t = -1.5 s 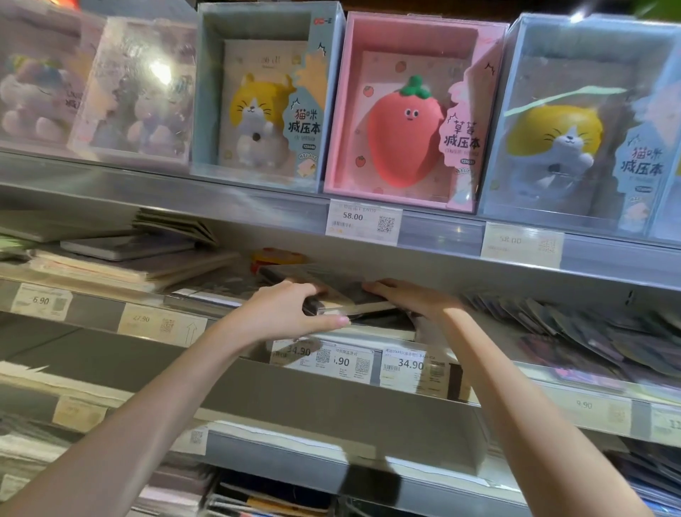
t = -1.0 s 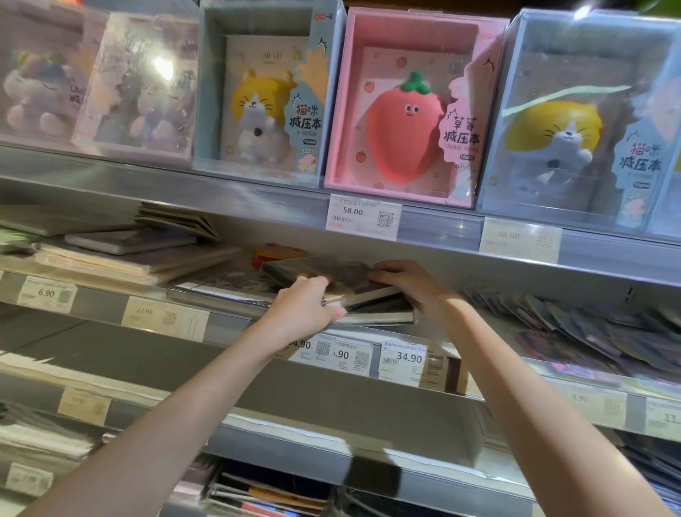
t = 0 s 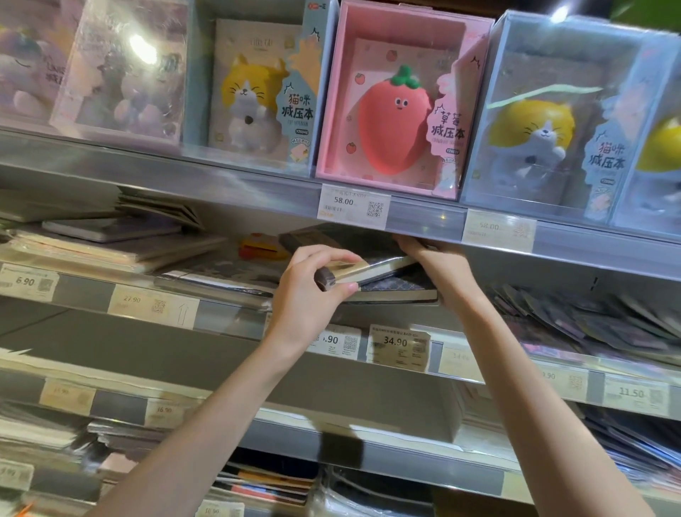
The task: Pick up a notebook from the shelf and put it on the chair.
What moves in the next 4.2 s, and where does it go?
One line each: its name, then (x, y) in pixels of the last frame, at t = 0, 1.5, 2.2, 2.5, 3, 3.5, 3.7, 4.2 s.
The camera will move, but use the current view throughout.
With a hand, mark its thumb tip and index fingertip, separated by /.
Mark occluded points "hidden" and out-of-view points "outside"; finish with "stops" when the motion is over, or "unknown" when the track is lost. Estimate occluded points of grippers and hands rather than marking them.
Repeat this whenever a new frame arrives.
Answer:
dark checkered notebooks with tan band: (364, 269) (353, 298) (228, 507) outside outside outside outside outside
left hand: (358, 283)/(365, 257) (343, 326)/(330, 267) outside/(175, 484) outside outside outside outside outside
right hand: (398, 236)/(402, 236) (392, 329)/(380, 261) outside/(273, 434) outside outside outside outside outside

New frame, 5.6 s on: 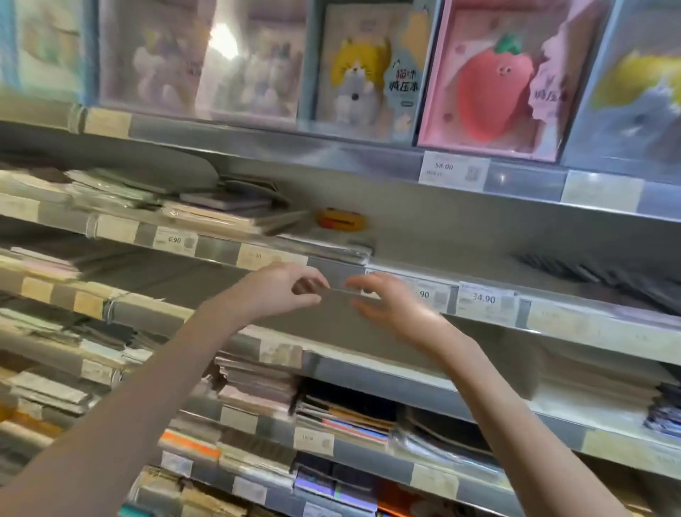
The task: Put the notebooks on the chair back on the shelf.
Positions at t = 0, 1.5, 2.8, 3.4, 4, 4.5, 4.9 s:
black notebook with green cartoon cover: (325, 245) (357, 225) (232, 477) outside outside outside outside
left hand: (322, 298)/(330, 291) (340, 224)/(338, 217) (195, 478)/(210, 454) outside outside outside outside
right hand: (353, 301)/(343, 279) (374, 235)/(372, 218) (257, 504)/(242, 475) outside outside outside outside

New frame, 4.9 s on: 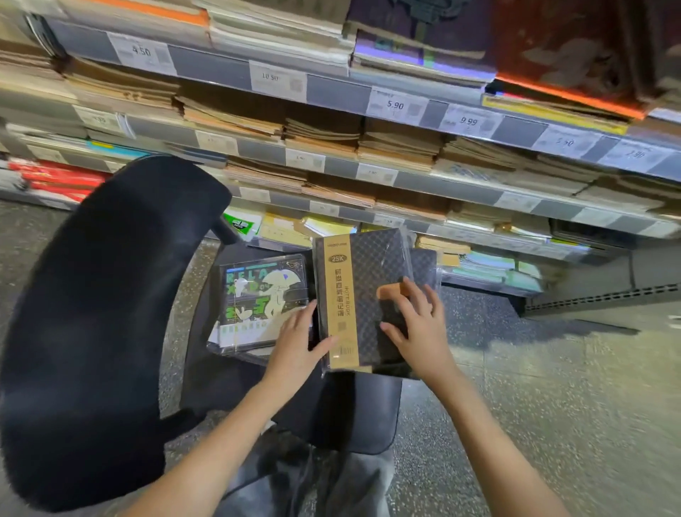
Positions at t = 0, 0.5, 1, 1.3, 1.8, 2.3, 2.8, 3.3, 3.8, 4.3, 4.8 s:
dark checkered notebooks with tan band: (367, 302) (366, 302) (381, 308) (380, 310) (387, 310) (420, 231) outside hidden hidden hidden hidden
left hand: (338, 333)/(316, 294) (364, 342)/(318, 292) (372, 342)/(337, 285) (371, 341)/(339, 299) (378, 345)/(351, 300) (392, 278)/(360, 215) unknown
right hand: (381, 322)/(386, 290) (402, 292)/(437, 252) (399, 283)/(438, 242) (399, 285)/(437, 236) (413, 280)/(447, 237) (466, 185)/(540, 119) unknown

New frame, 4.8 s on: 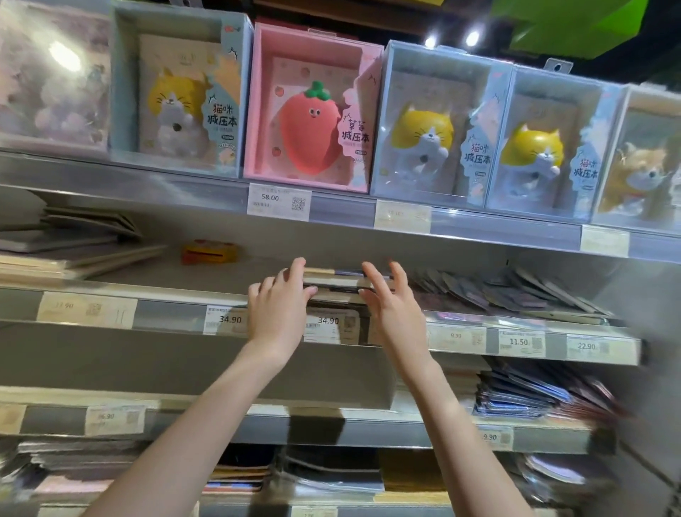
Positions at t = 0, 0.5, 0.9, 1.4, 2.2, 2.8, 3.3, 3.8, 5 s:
dark checkered notebooks with tan band: (338, 282) (341, 283) (348, 280) (371, 297) stops
left hand: (314, 280)/(301, 256) (322, 279)/(306, 276) (329, 278)/(308, 272) (329, 303)/(321, 274) outside/(247, 488) outside outside outside outside
right hand: (362, 291)/(363, 267) (372, 287)/(368, 269) (365, 293)/(375, 281) (378, 326)/(386, 293) outside/(289, 491) outside outside outside outside

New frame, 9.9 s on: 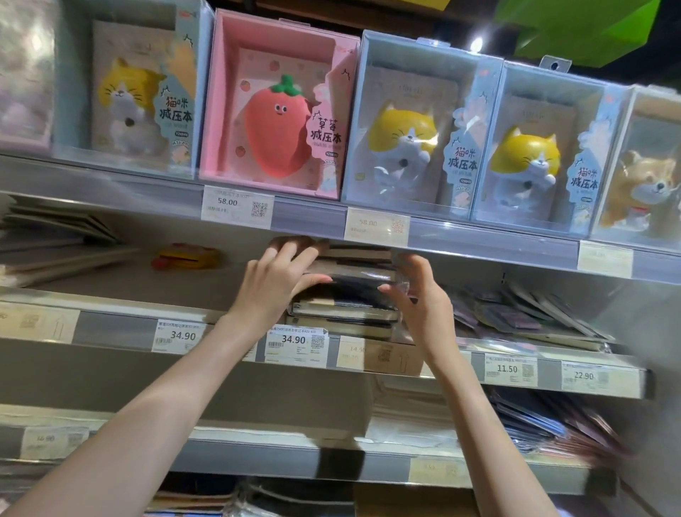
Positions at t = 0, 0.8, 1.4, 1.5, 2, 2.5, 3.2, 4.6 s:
brown monogram notebook stack: (349, 269) (341, 284) (346, 286) (343, 287) (337, 282) (337, 282) hidden hidden
left hand: (326, 282)/(310, 257) (324, 295)/(316, 259) (321, 291)/(318, 263) (311, 294)/(316, 264) (263, 350)/(283, 316) (181, 481)/(205, 438) outside outside
right hand: (380, 285)/(397, 255) (391, 293)/(390, 279) (381, 303)/(393, 282) (377, 310)/(395, 283) (322, 365)/(341, 324) (239, 475)/(261, 425) outside outside

